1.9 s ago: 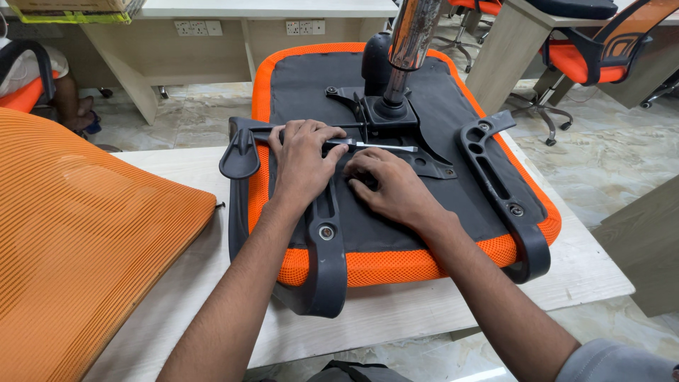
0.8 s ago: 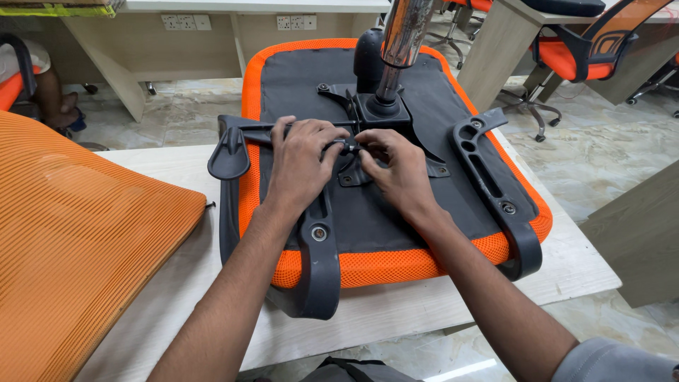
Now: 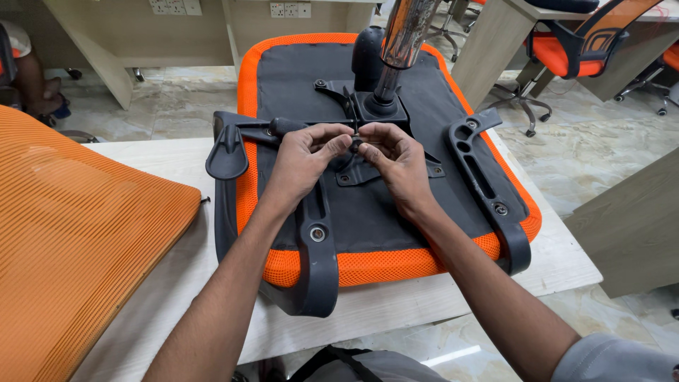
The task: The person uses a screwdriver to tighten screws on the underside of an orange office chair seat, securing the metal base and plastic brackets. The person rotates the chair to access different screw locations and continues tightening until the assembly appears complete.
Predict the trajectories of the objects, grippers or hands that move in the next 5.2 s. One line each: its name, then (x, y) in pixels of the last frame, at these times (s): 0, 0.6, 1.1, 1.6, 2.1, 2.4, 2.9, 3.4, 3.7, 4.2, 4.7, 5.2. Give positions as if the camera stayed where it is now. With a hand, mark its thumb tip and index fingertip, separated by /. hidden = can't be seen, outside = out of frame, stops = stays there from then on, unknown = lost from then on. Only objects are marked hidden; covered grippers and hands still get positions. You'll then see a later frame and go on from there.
black-handled screwdriver: (297, 128) (297, 128) (297, 128) (337, 147) (329, 157) (330, 152) (330, 161) (331, 154) (325, 177) (441, 247) (615, 275) (643, 199)
small dark bolt: (355, 141) (354, 149) (361, 155) (236, 233) (214, 296) (205, 282) (219, 285) (232, 294) (240, 299) (253, 308) (253, 308) hidden
left hand: (348, 140)/(351, 133) (347, 145)/(350, 141) (361, 155)/(359, 148) (250, 231)/(237, 218) (227, 296)/(217, 282) (214, 285)/(207, 275) (224, 288)/(221, 277) (226, 290)/(215, 270) (229, 269)/(214, 247) (452, 334)/(428, 307) (661, 331)/(651, 308) (667, 220)/(653, 202)
right hand: (363, 147)/(363, 129) (359, 153)/(359, 135) (367, 159)/(366, 139) (359, 177)/(365, 142) (345, 174)/(349, 166) (338, 169)/(343, 162) (334, 177)/(339, 169) (339, 172)/(344, 169) (351, 200)/(354, 190) (499, 288)/(498, 271) (674, 312)/(675, 298) outside

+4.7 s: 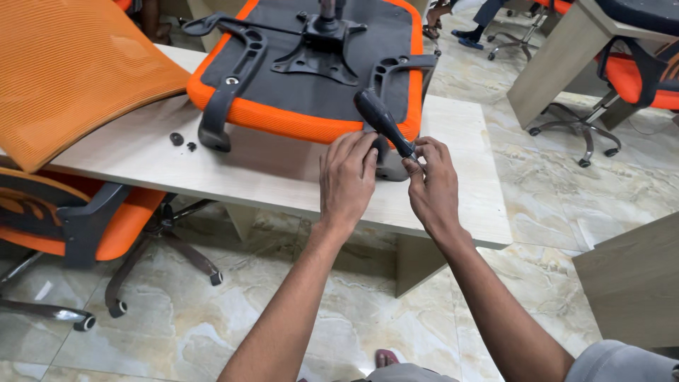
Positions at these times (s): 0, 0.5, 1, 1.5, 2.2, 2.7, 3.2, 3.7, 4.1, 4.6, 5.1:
black-handled screwdriver: (403, 145) (534, 138) (597, 102) (541, 58) outside outside outside outside outside outside outside
small dark bolt: (362, 28) (362, 28) (362, 28) (362, 28) (362, 28) (362, 28) (362, 28) (362, 28) (362, 28) (362, 28) (337, 2)
left hand: (375, 155)/(372, 136) (511, 147)/(503, 127) (564, 103)/(557, 84) (521, 70)/(512, 54) (488, 5)/outside outside outside outside outside outside outside
right hand: (409, 160)/(416, 153) (539, 148)/(547, 142) (600, 110)/(607, 105) (549, 62)/(553, 57) outside outside outside outside outside outside outside

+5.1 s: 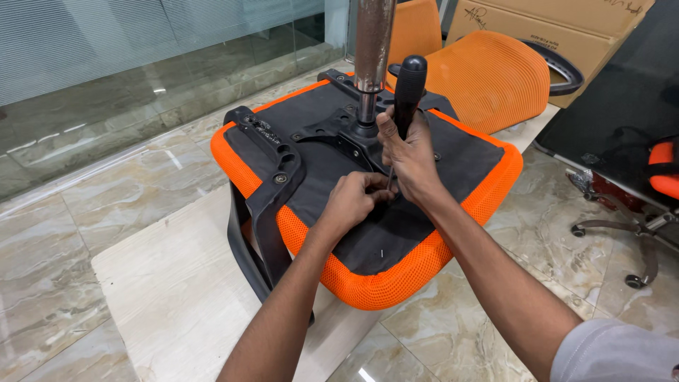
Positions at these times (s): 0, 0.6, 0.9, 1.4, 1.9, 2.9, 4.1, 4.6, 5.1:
black-handled screwdriver: (402, 122) (399, 123) (404, 121) (409, 116) (390, 118) (388, 124) (383, 131) (386, 128) (395, 128)
right hand: (381, 115)/(387, 121) (385, 112)/(385, 124) (385, 103)/(392, 103) (396, 88)/(393, 111) (413, 79)/(385, 118) (382, 124)/(374, 122) (396, 123)/(374, 136) (393, 128)/(375, 122) (403, 124)/(385, 132)

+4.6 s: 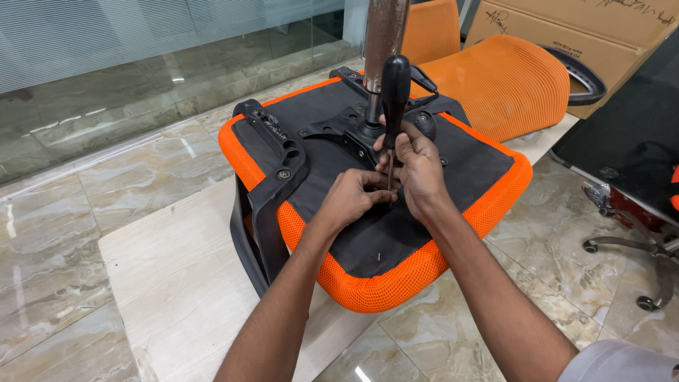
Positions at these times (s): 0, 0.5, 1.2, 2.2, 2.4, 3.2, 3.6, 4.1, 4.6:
right hand: (398, 130)/(381, 122) (409, 126)/(390, 133) (381, 136)/(382, 132) (395, 136)/(400, 125) (401, 127)/(383, 132) (396, 131)/(383, 127) (399, 134)/(389, 129) (390, 137)/(388, 126) (388, 139)/(384, 130)

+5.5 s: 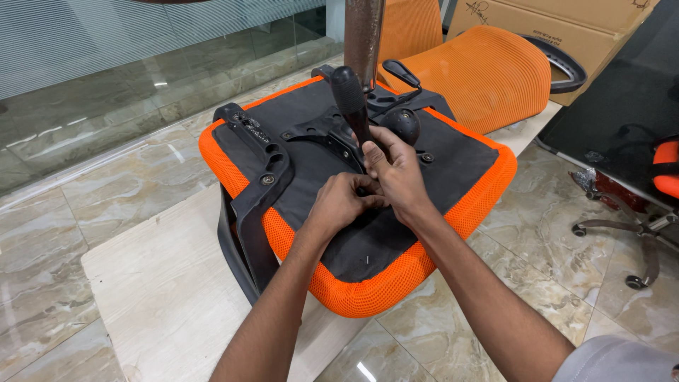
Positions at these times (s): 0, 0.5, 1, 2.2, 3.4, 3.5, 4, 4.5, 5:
black-handled screwdriver: (362, 133) (361, 150) (366, 172) (379, 173) stops
left hand: (383, 202)/(380, 194) (384, 205)/(379, 198) (378, 194)/(375, 190) (365, 170)/(366, 169) stops
right hand: (362, 142)/(354, 135) (363, 161)/(364, 144) (370, 169)/(368, 159) (366, 203)/(377, 199) (369, 201)/(378, 199) (376, 201)/(369, 195) (370, 204)/(380, 201) (369, 205)/(381, 200) (369, 203)/(378, 189)

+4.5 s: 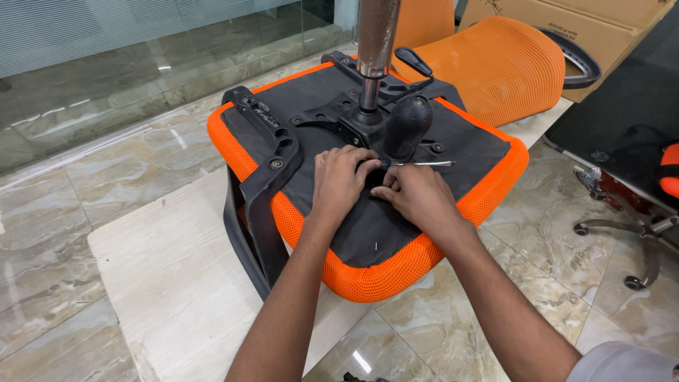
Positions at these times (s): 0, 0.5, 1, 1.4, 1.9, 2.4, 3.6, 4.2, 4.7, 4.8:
right hand: (378, 196)/(390, 191) (378, 195)/(387, 180) (382, 191)/(388, 182) (387, 181)/(376, 177) (390, 177)/(377, 177) (382, 181)/(370, 180) (378, 194)/(387, 185) (373, 201)/(379, 187) (387, 194)/(377, 191) (384, 192)/(376, 187)

